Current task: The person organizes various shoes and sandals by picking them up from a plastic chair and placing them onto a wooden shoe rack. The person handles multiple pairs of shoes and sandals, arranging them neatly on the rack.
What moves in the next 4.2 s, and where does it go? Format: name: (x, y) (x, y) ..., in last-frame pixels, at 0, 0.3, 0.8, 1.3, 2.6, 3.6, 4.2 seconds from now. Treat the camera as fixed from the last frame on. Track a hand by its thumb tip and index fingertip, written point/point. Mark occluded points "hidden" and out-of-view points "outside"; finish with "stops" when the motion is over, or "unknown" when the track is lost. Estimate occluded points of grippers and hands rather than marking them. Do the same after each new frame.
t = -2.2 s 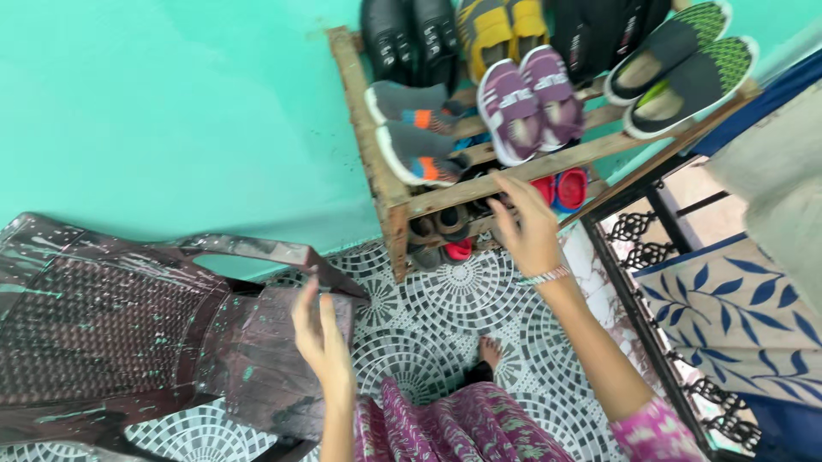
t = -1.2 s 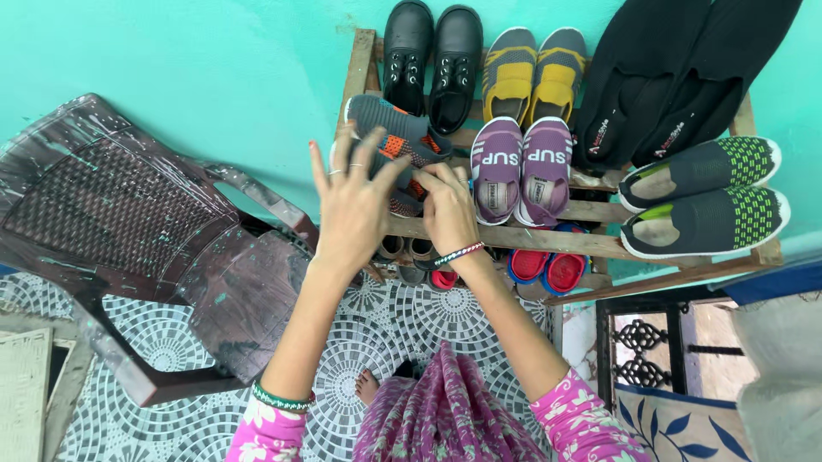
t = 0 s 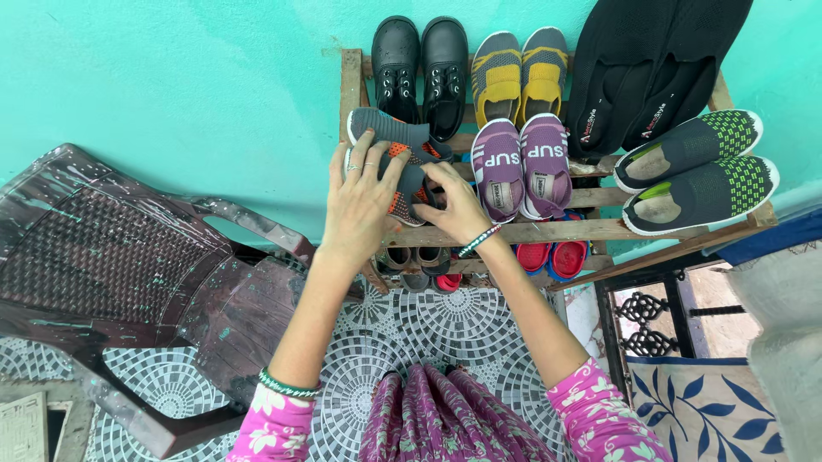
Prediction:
black lace-up shoe: (444, 74) (444, 74) (444, 74) (446, 67) (433, 57) (437, 72) (433, 70)
left hand: (392, 222)/(403, 151) (405, 220)/(382, 134) (417, 135)/(401, 97) (436, 107)/(429, 100) (420, 82)/(409, 76) (421, 98)/(418, 94) (420, 105)/(414, 104)
right hand: (415, 210)/(419, 173) (430, 190)/(420, 197) (465, 123)/(465, 120) (455, 102)/(456, 106) (436, 88)/(437, 82) (437, 99)/(442, 83) (482, 41)/(485, 18)

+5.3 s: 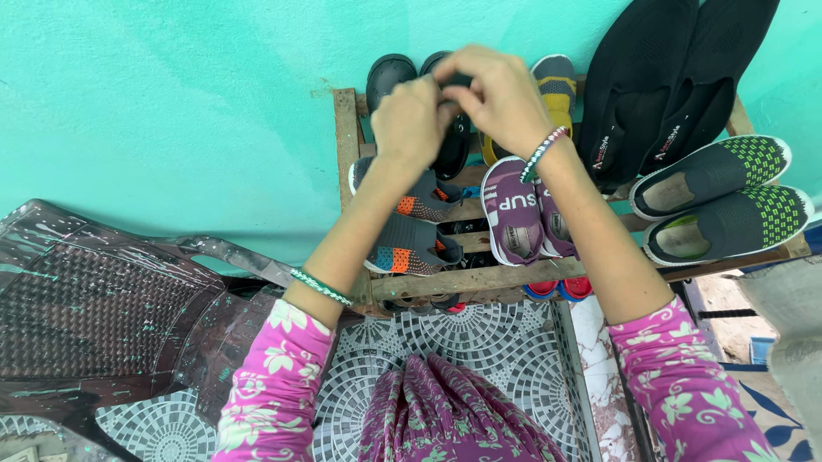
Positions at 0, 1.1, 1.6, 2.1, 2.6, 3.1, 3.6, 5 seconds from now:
black lace-up shoe: (447, 115) (450, 112) (453, 108) (453, 106) (451, 109) (450, 106) (451, 109) (455, 98)
black lace-up shoe: (389, 82) (389, 82) (389, 82) (389, 82) (389, 82) (389, 82) (389, 82) (404, 110)
left hand: (456, 105)/(432, 97) (418, 115)/(422, 103) (448, 122)/(447, 123) (449, 129)/(437, 129) (446, 119)/(434, 122) (448, 126)/(436, 131) (446, 118)/(436, 116) (406, 133)/(383, 141)
right hand: (451, 90)/(450, 75) (488, 157)/(494, 155) (466, 113)/(466, 113) (459, 126)/(458, 115) (459, 121)/(466, 108) (458, 134)/(455, 122) (474, 132)/(480, 118) (427, 127)/(433, 130)

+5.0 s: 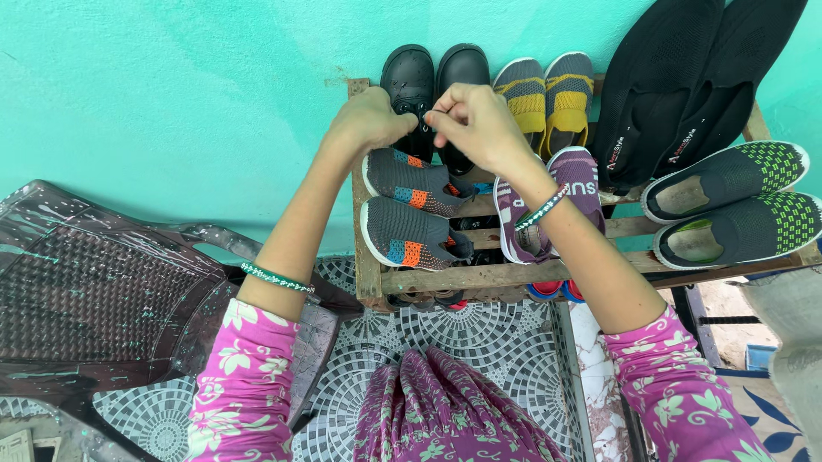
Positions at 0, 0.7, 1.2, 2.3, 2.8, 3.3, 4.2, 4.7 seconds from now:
left hand: (409, 125)/(386, 132) (410, 122)/(406, 133) (413, 115)/(405, 115) (399, 117)/(394, 115) (374, 118)/(372, 117) (367, 119)/(370, 120) (399, 128)/(394, 126) (395, 125)/(392, 123)
right hand: (432, 119)/(438, 122) (421, 143)/(431, 138) (422, 113)/(431, 109) (406, 134)/(417, 113) (437, 140)/(448, 138) (446, 120)/(446, 120) (409, 128)/(408, 121) (407, 129)/(416, 114)

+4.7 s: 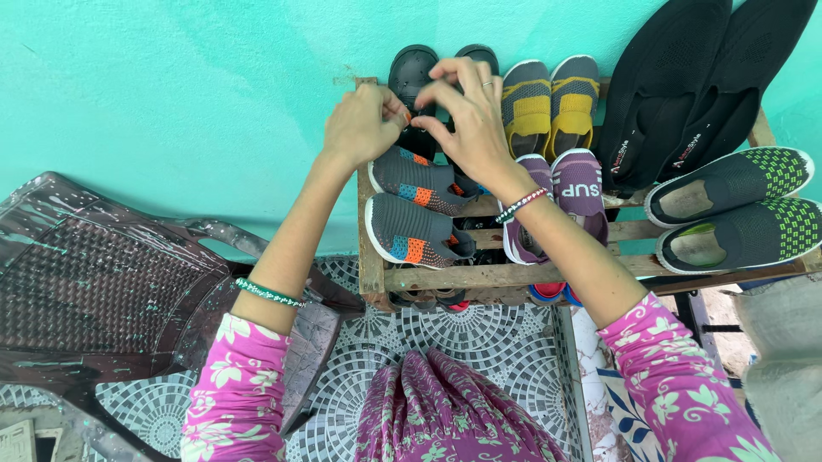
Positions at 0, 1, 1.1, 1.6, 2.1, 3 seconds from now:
black lace-up shoe: (475, 77) (475, 77) (475, 77) (475, 77) (457, 108) (458, 151)
black lace-up shoe: (412, 100) (407, 99) (407, 99) (407, 99) (385, 90) (414, 141)
left hand: (403, 121)/(401, 118) (405, 110)/(392, 108) (412, 127)/(392, 139) (450, 132)/(458, 66) (438, 134)/(457, 60) (438, 339)/(413, 338)
right hand: (416, 126)/(426, 111) (530, 75)/(561, 15) (549, 90)/(575, 29) (589, 172)/(602, 134) (557, 232)/(545, 218) (636, 343)/(652, 344)

